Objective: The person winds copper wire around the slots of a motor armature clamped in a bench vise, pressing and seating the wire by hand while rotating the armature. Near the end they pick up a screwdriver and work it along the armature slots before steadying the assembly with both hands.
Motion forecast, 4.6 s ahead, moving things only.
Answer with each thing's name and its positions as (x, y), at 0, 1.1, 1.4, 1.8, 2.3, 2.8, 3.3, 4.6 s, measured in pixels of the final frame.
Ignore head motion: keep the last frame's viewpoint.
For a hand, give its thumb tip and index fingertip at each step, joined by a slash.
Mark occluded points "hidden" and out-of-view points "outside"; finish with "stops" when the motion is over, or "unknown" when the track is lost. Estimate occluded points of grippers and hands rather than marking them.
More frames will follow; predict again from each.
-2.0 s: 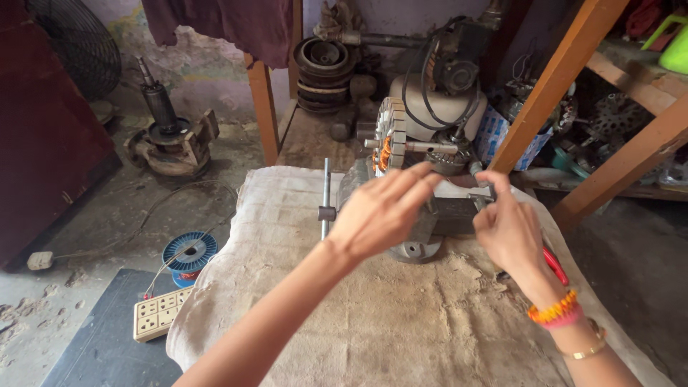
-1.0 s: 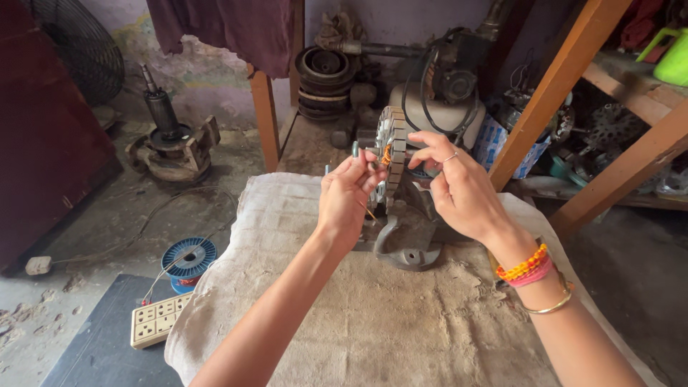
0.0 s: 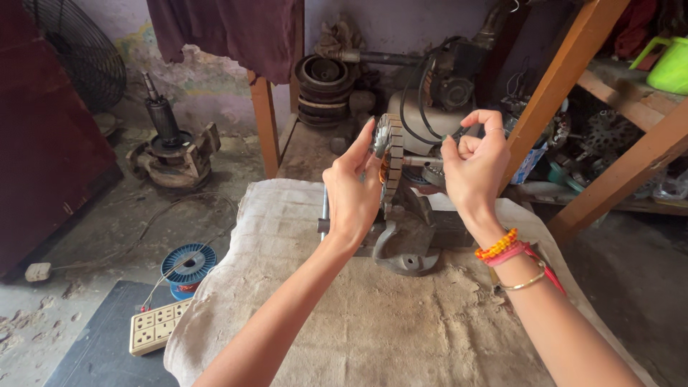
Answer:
thin copper wire: (414, 154) (425, 209) (406, 186) (371, 178) (393, 164) (411, 165) (414, 196) (398, 179)
left hand: (374, 160)/(368, 118) (407, 208)/(419, 195) (388, 181)/(397, 176) (348, 164)/(360, 160) (386, 165)/(385, 151) (376, 166)/(378, 135) (336, 157)/(341, 139) (371, 165)/(387, 171)
right hand: (446, 137)/(464, 126) (432, 233)/(440, 179) (423, 181)/(405, 145) (425, 169)/(419, 137) (398, 173)/(401, 152) (434, 156)/(438, 140) (435, 211)/(437, 187) (416, 166)/(407, 134)

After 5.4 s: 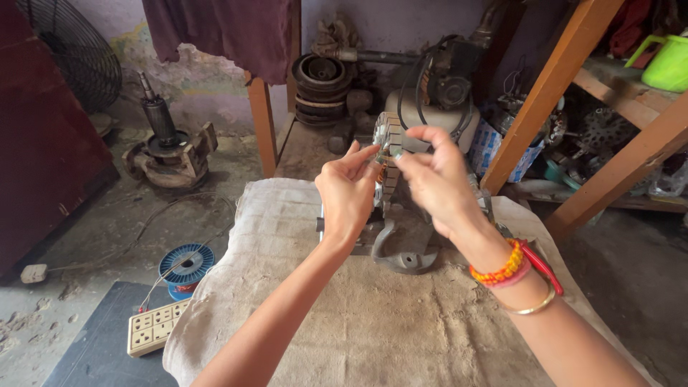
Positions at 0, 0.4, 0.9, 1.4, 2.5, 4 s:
thin copper wire: (388, 157) (407, 161) (405, 192) (399, 174) (384, 164) (435, 219)
left hand: (375, 164)/(374, 147) (374, 169)/(378, 139) (373, 188)/(385, 162) (383, 175)/(389, 163) (375, 162)/(379, 143) (412, 207)/(422, 197)
right hand: (402, 160)/(410, 137) (431, 158)/(437, 137) (421, 207)/(425, 181) (427, 167)/(417, 127) (390, 169)/(407, 124) (448, 169)/(435, 134)

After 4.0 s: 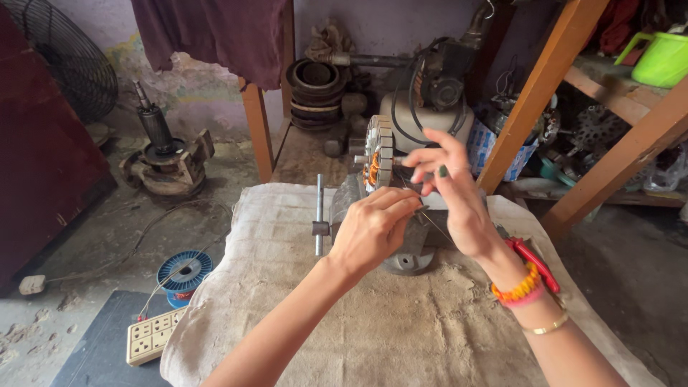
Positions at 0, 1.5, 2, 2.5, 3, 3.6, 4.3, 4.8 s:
thin copper wire: (430, 219) (380, 156) (402, 153) (409, 167) (437, 202) (422, 206) (362, 185) (384, 158)
left hand: (407, 208)/(417, 198) (377, 158)/(377, 143) (367, 170)/(368, 137) (359, 190)/(372, 153) (404, 217)/(423, 186) (401, 210)/(407, 201) (334, 161)/(347, 171) (361, 158)/(363, 141)
right hand: (441, 170)/(427, 135) (384, 152)/(419, 100) (435, 124)/(426, 95) (441, 152)/(442, 122) (460, 218)/(457, 196) (421, 206)/(405, 139) (418, 170)/(419, 121) (406, 160)/(407, 145)

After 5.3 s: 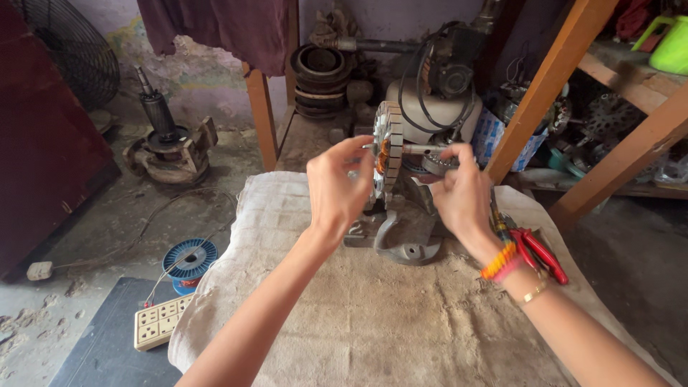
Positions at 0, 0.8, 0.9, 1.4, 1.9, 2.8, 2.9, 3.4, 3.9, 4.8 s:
thin copper wire: (409, 172) (389, 175) (383, 169) (368, 179) (401, 132) (419, 196) (423, 186) (414, 186) (393, 162) (390, 160)
left hand: (369, 154)/(370, 134) (360, 148)/(378, 160) (352, 146)/(365, 162) (350, 144)/(368, 150) (371, 146)/(374, 130) (385, 183)/(402, 160) (410, 191)/(415, 168) (376, 155)/(389, 163) (359, 149)/(374, 155) (357, 147)/(376, 154)
right hand: (441, 185)/(446, 158) (432, 154)/(410, 125) (429, 159)/(418, 125) (424, 150)/(438, 116) (426, 127)/(447, 110) (428, 215)/(428, 185) (425, 207)/(429, 171) (426, 161)/(406, 129) (427, 152)/(427, 128) (422, 168)/(426, 132)

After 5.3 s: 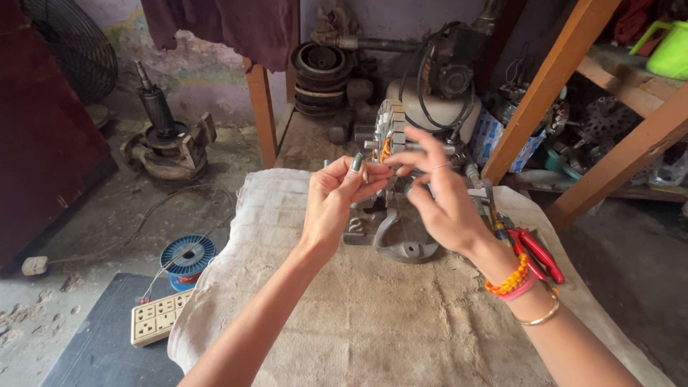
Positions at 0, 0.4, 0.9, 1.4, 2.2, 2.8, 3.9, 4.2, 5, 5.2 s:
thin copper wire: (387, 172) (357, 145) (406, 130) (410, 160) (390, 195) (370, 175) (416, 151) (414, 196) (369, 171) (367, 167)
left hand: (359, 164)/(378, 169) (344, 152)/(357, 158) (373, 141)/(377, 134) (371, 140)/(372, 134) (381, 174)/(392, 174) (359, 152)/(365, 144) (371, 151)/(374, 132) (383, 178)/(394, 158) (344, 145)/(359, 151) (339, 147)/(353, 148)
right hand: (413, 188)/(409, 133) (414, 175)/(403, 120) (433, 120)/(453, 104) (444, 156)/(440, 134) (435, 179)/(408, 140) (415, 160)/(419, 125) (449, 151)/(450, 144) (439, 223)/(437, 204) (438, 148)/(424, 129) (428, 147)/(418, 128)

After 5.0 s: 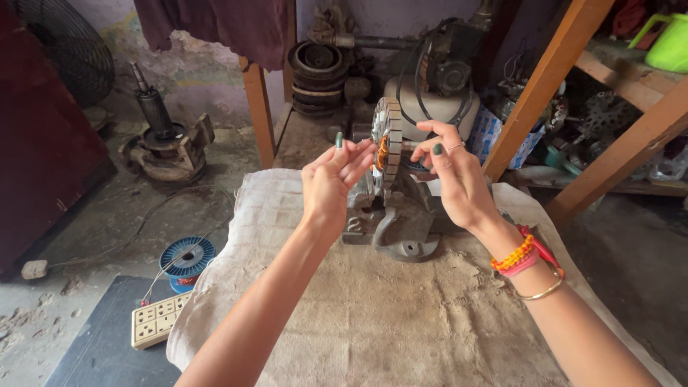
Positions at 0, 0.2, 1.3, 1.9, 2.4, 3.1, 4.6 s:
thin copper wire: (368, 170) (365, 166) (426, 168) (414, 184) (369, 166) (395, 132) (379, 171)
left hand: (342, 144)/(357, 150) (337, 146)/(351, 147) (369, 158)/(378, 133) (396, 193)/(404, 184) (339, 153)/(347, 151) (366, 138)/(368, 124) (367, 149)/(381, 160)
right hand: (436, 146)/(421, 126) (426, 145)/(416, 126) (462, 176)/(465, 154) (429, 163)/(398, 143) (420, 147)/(418, 117) (418, 133)/(429, 114) (440, 156)/(421, 129)

